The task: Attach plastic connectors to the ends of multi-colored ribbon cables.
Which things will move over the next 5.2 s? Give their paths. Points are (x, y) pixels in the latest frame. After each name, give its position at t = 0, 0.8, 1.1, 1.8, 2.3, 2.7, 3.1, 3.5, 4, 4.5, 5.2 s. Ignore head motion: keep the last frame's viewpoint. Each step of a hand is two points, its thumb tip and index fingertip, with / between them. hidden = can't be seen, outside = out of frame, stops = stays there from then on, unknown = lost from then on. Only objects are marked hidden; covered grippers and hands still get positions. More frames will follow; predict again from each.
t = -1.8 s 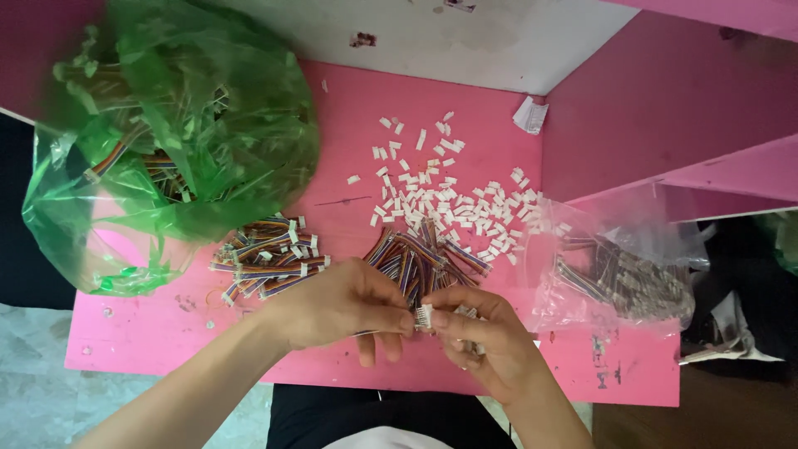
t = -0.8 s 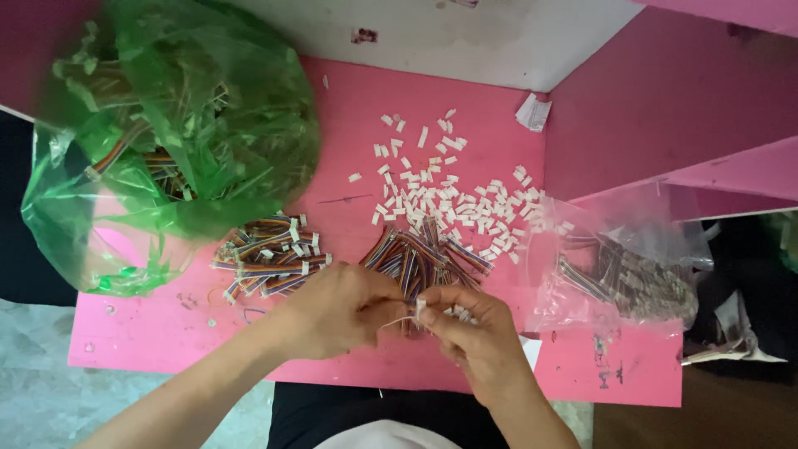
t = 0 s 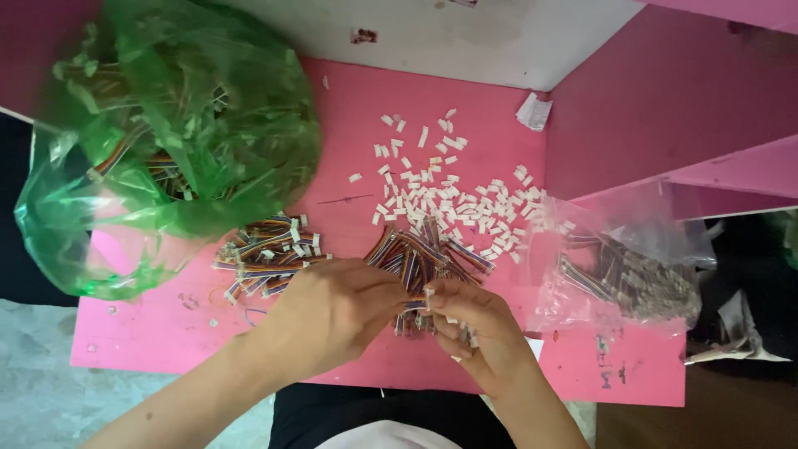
multi-colored ribbon cable: (413, 304) (414, 307) (418, 304) (419, 308) (410, 306) (400, 304) (301, 285) stops
multi-colored ribbon cable: hidden hidden hidden hidden hidden hidden hidden (415, 274) (430, 262) (417, 280) (409, 313)
white plastic connector: (429, 298) (426, 300) (430, 298) (430, 301) (424, 303) (414, 305) (328, 296) stops
handful of white plastic connectors: (464, 332) (464, 336) (466, 334) (467, 319) (459, 310) (449, 314) hidden hidden hidden hidden (482, 327)
left hand: (391, 317)/(397, 304) (400, 313)/(397, 296) (404, 327)/(401, 302) (398, 327)/(404, 299) (403, 313)/(394, 319) (394, 314)/(390, 318) (313, 265)/(314, 265) (399, 281)/(396, 279) (440, 298)/(452, 303) (400, 246)/(422, 247) (429, 293)/(441, 303)
right hand: (439, 301)/(431, 293) (436, 305)/(429, 297) (439, 302)/(430, 292) (440, 305)/(434, 294) (431, 308)/(428, 298) (416, 313)/(413, 304) (459, 264)/(458, 261) (452, 267)/(451, 275) (439, 306)/(437, 304) (428, 316)/(429, 320) (463, 274)/(436, 278)

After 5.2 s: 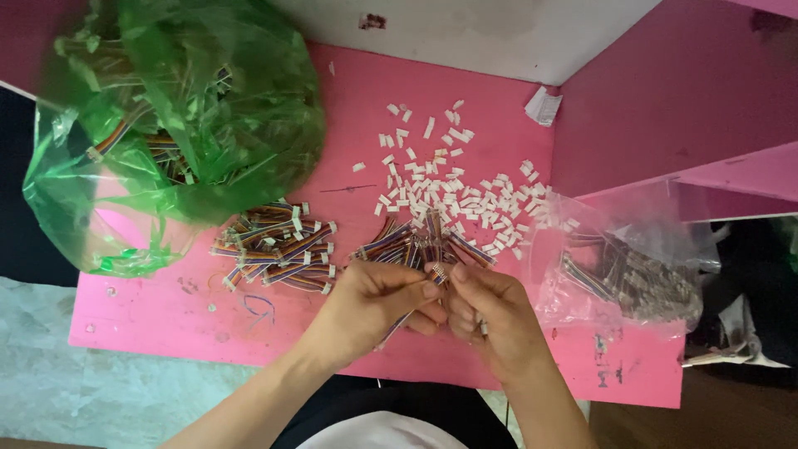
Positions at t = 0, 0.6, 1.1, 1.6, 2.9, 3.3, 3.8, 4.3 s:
multi-colored ribbon cable: (408, 308) (405, 313) (400, 316) (373, 328) (401, 302) (301, 248) (310, 248) (310, 248)
white plastic connector: hidden hidden (430, 297) (434, 311) (418, 302) (333, 230) (340, 228) (340, 228)
handful of white plastic connectors: (481, 326) (472, 321) (468, 333) (479, 336) (457, 308) (490, 319) (444, 324) (448, 324)
left hand: (429, 288)/(441, 299) (428, 317)/(441, 323) (425, 315)/(440, 324) (411, 318)/(416, 330) (402, 311)/(396, 310) (299, 253)/(302, 252) (389, 270)/(371, 266) (401, 276)/(422, 276)
right hand: (464, 271)/(437, 274) (460, 286)/(440, 290) (451, 303)/(442, 293) (450, 311)/(438, 302) (423, 311)/(421, 300) (469, 284)/(463, 278) (425, 286)/(407, 294) (426, 287)/(420, 301)

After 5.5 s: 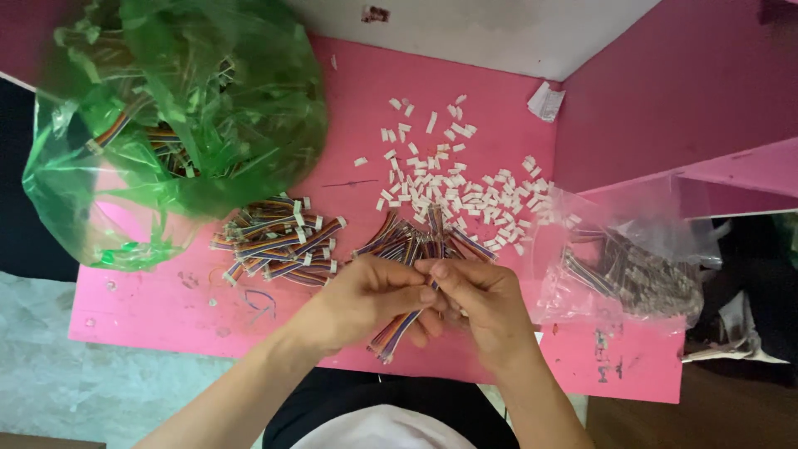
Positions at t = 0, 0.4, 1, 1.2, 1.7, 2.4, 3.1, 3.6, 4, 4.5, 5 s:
multi-colored ribbon cable: (404, 317) (400, 296) (399, 310) (385, 315) (378, 318) (380, 318) (381, 324) (374, 321) (407, 307) (387, 331) (378, 329)
white plastic connector: hidden hidden (433, 299) (429, 303) (432, 310) (427, 313) (429, 317) (442, 309) (440, 307) (437, 304) (435, 318)
handful of white plastic connectors: hidden (472, 311) (467, 316) (478, 335) (482, 336) (473, 312) (473, 316) (473, 315) (473, 314) (473, 314) (482, 334)
left hand: (431, 293)/(441, 307) (412, 286)/(421, 298) (416, 308)/(423, 317) (412, 313)/(412, 328) (411, 313)/(408, 331) (411, 315)/(407, 332) (412, 324)/(406, 338) (410, 316)/(415, 329) (424, 302)/(432, 309) (414, 318)/(422, 331) (413, 325)/(414, 339)
right hand: (441, 268)/(424, 269) (468, 281)/(445, 274) (436, 314)/(422, 292) (445, 310)/(429, 300) (451, 314)/(430, 301) (445, 319)/(429, 302) (445, 320)/(428, 305) (454, 308)/(437, 298) (449, 289)/(437, 298) (450, 316)/(434, 281) (452, 327)/(435, 305)

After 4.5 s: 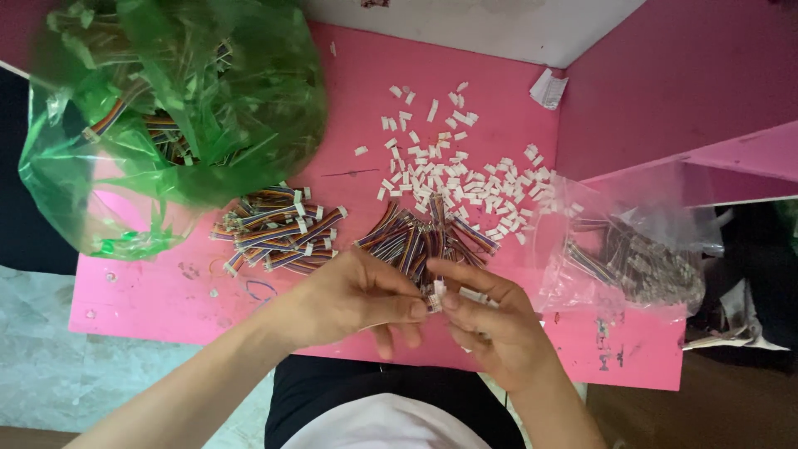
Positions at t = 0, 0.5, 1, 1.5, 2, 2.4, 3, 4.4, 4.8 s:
multi-colored ribbon cable: (389, 318) (380, 316) (373, 316) (374, 313) (387, 310) (388, 306) (401, 301) (402, 290) (409, 283)
white plastic connector: (439, 292) (437, 305) (439, 302) (436, 300) (439, 303) (430, 300) (425, 300) (422, 291) (426, 288)
handful of white plastic connectors: (475, 301) (484, 320) (485, 323) (483, 320) (483, 324) (480, 303) (471, 306) (460, 301) (461, 298)
left hand: (416, 304)/(424, 317) (415, 312)/(416, 325) (413, 309)/(414, 323) (414, 309)/(410, 323) (421, 306)/(415, 318) (414, 302)/(409, 316) (410, 304)/(402, 319) (400, 303)/(399, 304) (409, 289)/(396, 289)
right hand: (452, 303)/(435, 269) (454, 314)/(437, 293) (456, 311)/(441, 290) (450, 306)/(435, 289) (458, 305)/(441, 288) (441, 311)/(433, 296) (431, 307)/(424, 293) (424, 298)/(419, 289) (430, 294)/(426, 282)

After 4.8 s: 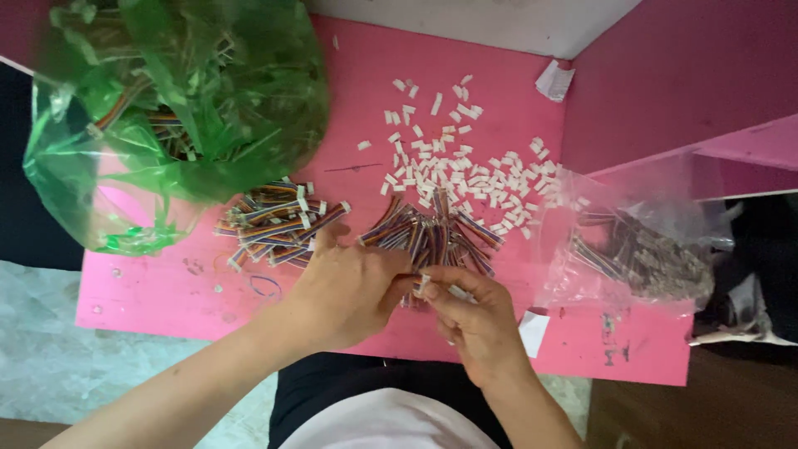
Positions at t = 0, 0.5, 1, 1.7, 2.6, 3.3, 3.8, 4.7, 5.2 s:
multi-colored ribbon cable: (407, 279) (303, 258) (299, 266) (299, 266) (299, 266) (299, 266) hidden hidden hidden
multi-colored ribbon cable: hidden hidden (438, 264) (428, 324) (410, 313) (398, 312) (385, 321) (402, 305) (412, 295)
white plastic connector: (424, 284) (329, 269) stops
handful of white plastic connectors: (460, 294) hidden hidden (481, 316) (467, 308) (465, 325) (486, 334) (487, 320) (477, 301)
left hand: (407, 285)/(394, 286) (307, 236)/(309, 233) (422, 289)/(422, 284) (457, 304)/(467, 315) (426, 310)/(437, 320) (420, 297)/(435, 306) (416, 311)/(417, 323) (428, 309)/(420, 318) (411, 299)/(409, 311)
right hand: (429, 291)/(425, 278) (466, 263)/(461, 270) (449, 294)/(446, 298) (458, 272)/(443, 276) (463, 276)/(444, 270) (447, 295)/(434, 276) (457, 306)/(439, 295) (453, 302)/(441, 294) (438, 301)/(434, 290)

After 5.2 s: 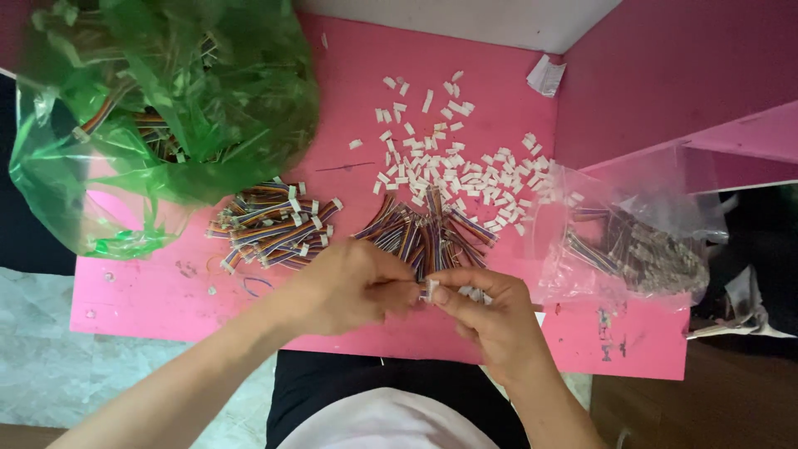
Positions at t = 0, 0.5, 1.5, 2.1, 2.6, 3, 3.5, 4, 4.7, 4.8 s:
multi-colored ribbon cable: (409, 288) (399, 283) (406, 287) (296, 233) hidden hidden hidden hidden hidden hidden
multi-colored ribbon cable: hidden hidden hidden hidden (417, 260) (442, 260) (442, 261) (432, 321) (415, 318) (414, 317)
white plastic connector: (433, 289) (425, 285) (421, 292) (327, 226) stops
handful of white plastic connectors: (475, 294) (466, 292) (460, 293) hidden hidden hidden hidden hidden (490, 313) (484, 318)
left hand: (408, 292)/(407, 305) (404, 298)/(399, 293) (402, 291)/(396, 292) (312, 233)/(318, 228) (396, 274)/(390, 274) (434, 276)/(447, 281) (447, 278)/(460, 277) (454, 301)/(470, 307) (436, 320)/(448, 324) (437, 316)/(450, 320)
right hand: (436, 295)/(432, 284) (430, 290)/(427, 279) (430, 296)/(421, 284) (470, 262)/(464, 280) (446, 280)/(440, 281) (447, 298)/(445, 309) (452, 308)/(451, 316) (468, 271)/(448, 277) (478, 284)/(464, 278) (461, 290)/(444, 270)

